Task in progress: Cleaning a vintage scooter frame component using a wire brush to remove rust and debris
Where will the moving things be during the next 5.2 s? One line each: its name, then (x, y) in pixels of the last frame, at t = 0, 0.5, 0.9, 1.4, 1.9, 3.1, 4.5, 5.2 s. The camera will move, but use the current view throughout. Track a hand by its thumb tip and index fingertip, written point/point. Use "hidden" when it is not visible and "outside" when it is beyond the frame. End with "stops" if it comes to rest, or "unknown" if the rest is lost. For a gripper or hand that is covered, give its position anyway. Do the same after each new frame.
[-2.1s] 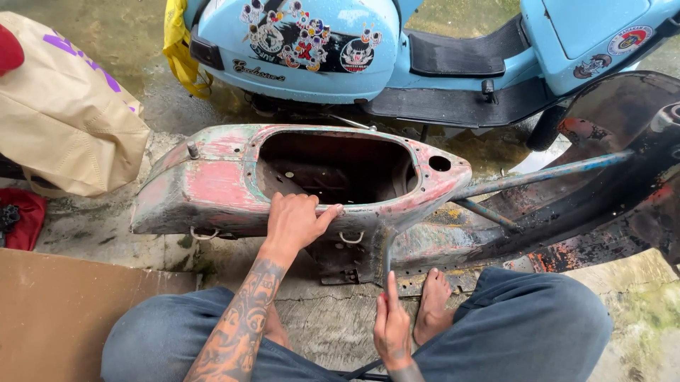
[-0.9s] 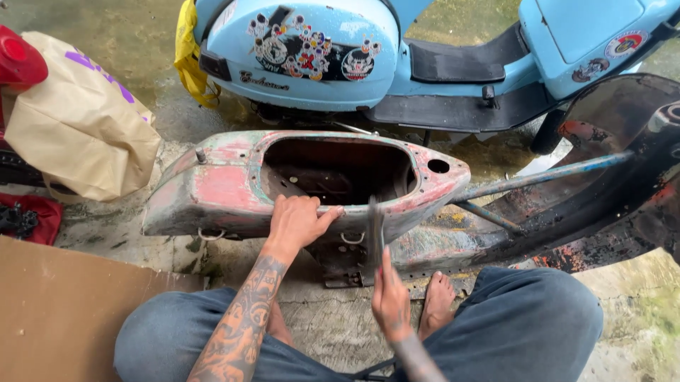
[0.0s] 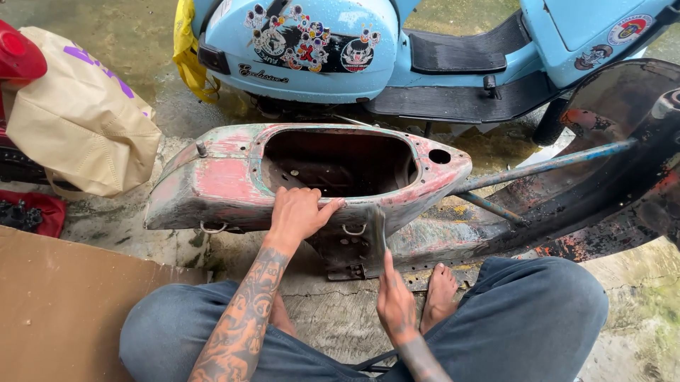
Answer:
wire brush: (381, 245) (376, 224) (367, 178) (384, 230) (460, 241) (424, 197) (416, 230) (419, 240)
right hand: (383, 277)/(387, 250) (378, 261)/(386, 235) (372, 215)/(377, 185) (386, 265)/(394, 238) (444, 270)/(465, 247) (417, 230)/(429, 200) (423, 261)/(428, 233) (418, 272)/(426, 243)

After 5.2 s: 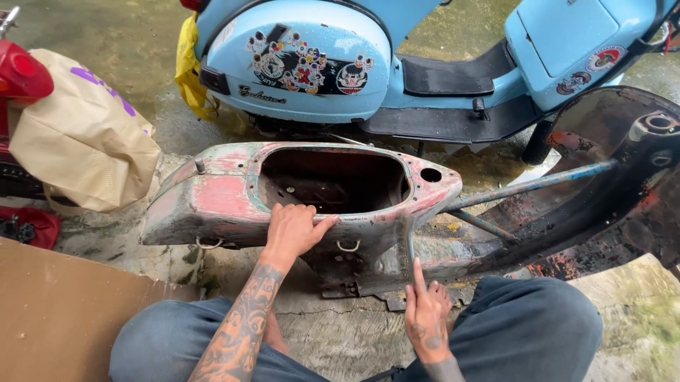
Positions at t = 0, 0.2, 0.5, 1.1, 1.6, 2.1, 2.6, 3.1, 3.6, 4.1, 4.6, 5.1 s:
wire brush: (410, 257) (416, 207) (405, 249) (412, 218) (451, 210) (446, 198) (458, 189) (466, 194) (454, 173) (418, 195) (437, 195) (440, 198)
right hand: (409, 289)/(418, 260) (414, 239)/(422, 209) (397, 281)/(409, 254) (409, 247)/(419, 217) (446, 239)/(456, 209) (459, 226)/(454, 195) (477, 211)/(464, 188) (490, 220)/(476, 195) (471, 188)/(459, 176) (437, 198)/(432, 194) (456, 202)/(452, 197) (458, 206)/(456, 202)

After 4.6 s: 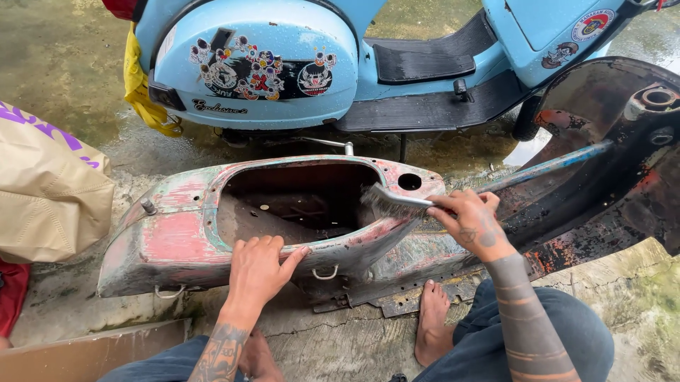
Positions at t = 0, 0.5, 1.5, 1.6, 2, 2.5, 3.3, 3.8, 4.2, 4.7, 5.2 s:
wire brush: (410, 203) (413, 207) (430, 194) (428, 196) (428, 197) (437, 195) (434, 190) (412, 182) (402, 185) (394, 180) (395, 179)
right hand: (430, 210)/(427, 203) (432, 215)/(431, 209) (448, 206)/(449, 199) (446, 208)/(446, 202) (445, 208)/(446, 203) (453, 204)/(455, 199) (452, 200)/(454, 195) (427, 191)/(428, 187) (420, 196)/(419, 190) (411, 188)/(413, 185) (409, 188)/(413, 188)

